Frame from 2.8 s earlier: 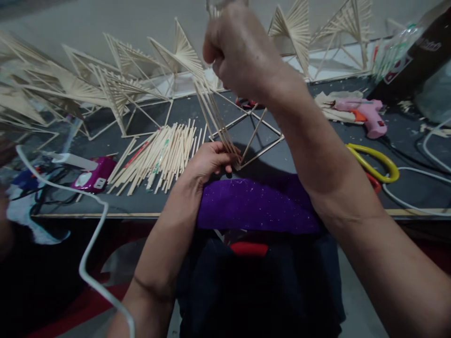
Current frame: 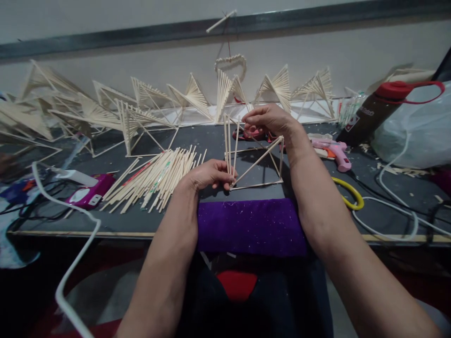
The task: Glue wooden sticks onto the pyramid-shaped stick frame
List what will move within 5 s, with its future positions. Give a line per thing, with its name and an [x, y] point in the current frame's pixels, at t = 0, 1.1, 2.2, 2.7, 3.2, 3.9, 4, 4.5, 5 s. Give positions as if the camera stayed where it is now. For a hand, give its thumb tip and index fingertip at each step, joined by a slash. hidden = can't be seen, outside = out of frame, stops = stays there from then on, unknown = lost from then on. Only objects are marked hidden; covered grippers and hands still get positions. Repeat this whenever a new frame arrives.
right hand: [245, 123]/[243, 122] [230, 118]/[233, 123] [231, 120]/[234, 118] [236, 117]/[239, 119] [232, 117]/[235, 118] [232, 118]/[234, 119] [232, 118]/[234, 120] [232, 120]/[235, 123] [230, 122]/[233, 123]

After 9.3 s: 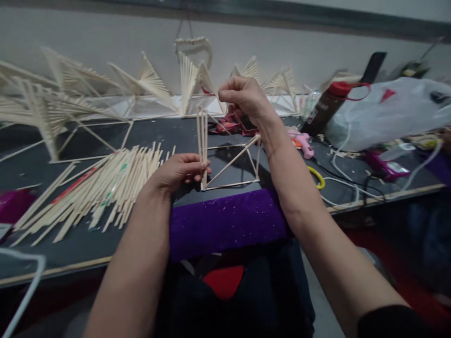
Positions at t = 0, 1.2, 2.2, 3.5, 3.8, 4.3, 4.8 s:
pink hot glue gun: [302, 141] [305, 136] [306, 139] [319, 119] [340, 53] [246, 77] [250, 95]
yellow and red handled scissors: [316, 177] [316, 177] [304, 166] [297, 165] stops
right hand: [219, 96]/[221, 94] [308, 141]/[313, 147] [308, 170]/[306, 157] [329, 124]/[319, 134] [321, 106]/[322, 102] [255, 96]/[248, 87] [249, 101]/[249, 111]

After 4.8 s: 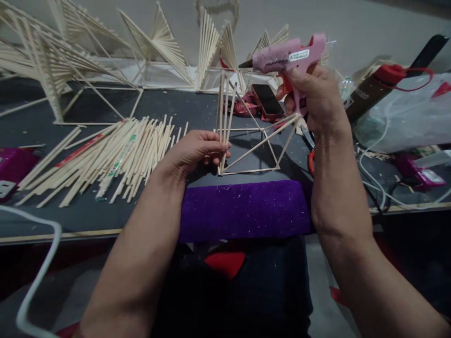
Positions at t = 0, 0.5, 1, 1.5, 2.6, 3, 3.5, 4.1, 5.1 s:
pink hot glue gun: [292, 62] [281, 70] [281, 71] [282, 69] [283, 68] [283, 68] [288, 65] [351, 105] [341, 123]
right hand: [289, 71]/[284, 86] [278, 80]/[278, 98] [277, 81]/[279, 99] [278, 83]/[279, 105] [273, 81]/[281, 100] [275, 83]/[279, 102] [278, 80]/[280, 95] [331, 113]/[331, 118] unknown

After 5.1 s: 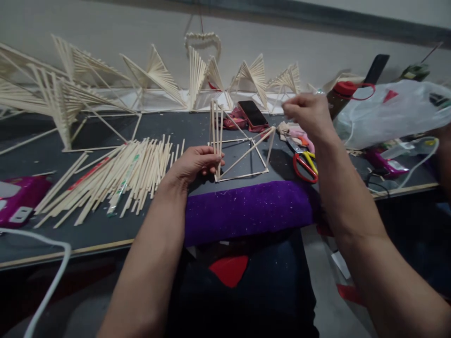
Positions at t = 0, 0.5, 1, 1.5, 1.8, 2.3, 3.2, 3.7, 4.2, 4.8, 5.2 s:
left hand: [225, 158]/[222, 159] [224, 159]/[222, 159] [224, 160]/[223, 159] [224, 159]/[223, 160] [224, 159]/[222, 160] [225, 159]/[223, 161] [225, 159]/[223, 160] [225, 159]/[223, 160] [226, 159]/[223, 161] [224, 166]/[223, 163] [224, 168]/[223, 167]

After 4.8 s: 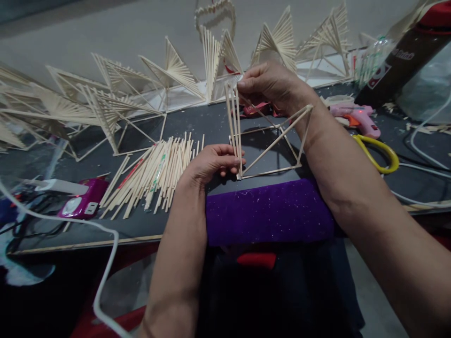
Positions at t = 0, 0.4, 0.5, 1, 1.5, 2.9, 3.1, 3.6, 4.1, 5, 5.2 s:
right hand: [237, 90]/[243, 95] [239, 89]/[244, 94] [239, 88]/[245, 94] [237, 88]/[244, 95] [239, 88]/[243, 94] [239, 87]/[244, 94] [239, 87]/[243, 95] [240, 87]/[243, 94] [242, 88]/[246, 94] [241, 88]/[243, 96] [250, 63]/[247, 70]

